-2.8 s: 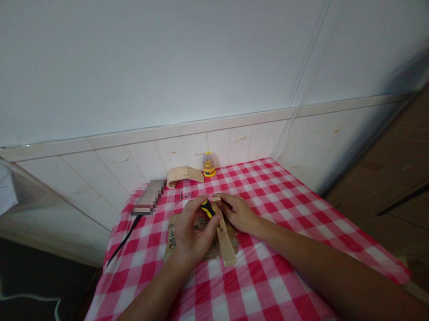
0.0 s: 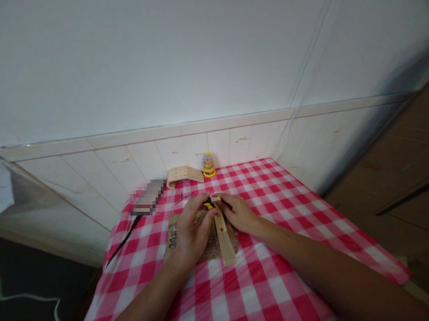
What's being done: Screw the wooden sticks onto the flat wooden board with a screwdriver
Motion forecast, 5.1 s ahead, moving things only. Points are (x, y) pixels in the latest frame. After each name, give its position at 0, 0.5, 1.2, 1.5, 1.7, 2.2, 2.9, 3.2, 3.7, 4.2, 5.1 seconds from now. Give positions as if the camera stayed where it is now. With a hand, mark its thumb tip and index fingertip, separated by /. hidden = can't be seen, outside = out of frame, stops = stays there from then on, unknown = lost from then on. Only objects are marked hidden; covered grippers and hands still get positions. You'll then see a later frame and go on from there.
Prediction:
left hand: (212, 209)/(208, 196) (211, 209)/(207, 195) (210, 208)/(204, 189) (215, 208)/(209, 192) (214, 207)/(205, 189) (212, 207)/(204, 187) (212, 206)/(205, 187) (212, 205)/(207, 187) (210, 210)/(204, 189) (212, 212)/(203, 191) (210, 213)/(201, 191)

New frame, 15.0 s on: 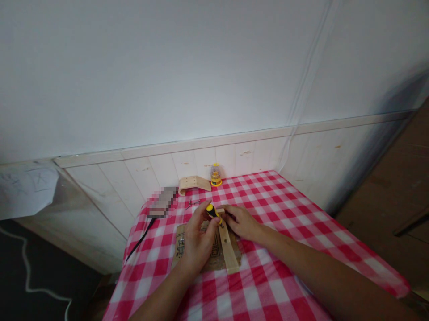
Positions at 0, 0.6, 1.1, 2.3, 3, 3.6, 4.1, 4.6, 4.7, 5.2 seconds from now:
left hand: (215, 217)/(207, 199) (215, 216)/(208, 200) (214, 216)/(208, 199) (218, 219)/(214, 204) (215, 218)/(211, 201) (219, 220)/(214, 205) (216, 218)/(209, 202) (216, 218)/(210, 202) (216, 218)/(209, 202) (217, 219)/(212, 204)

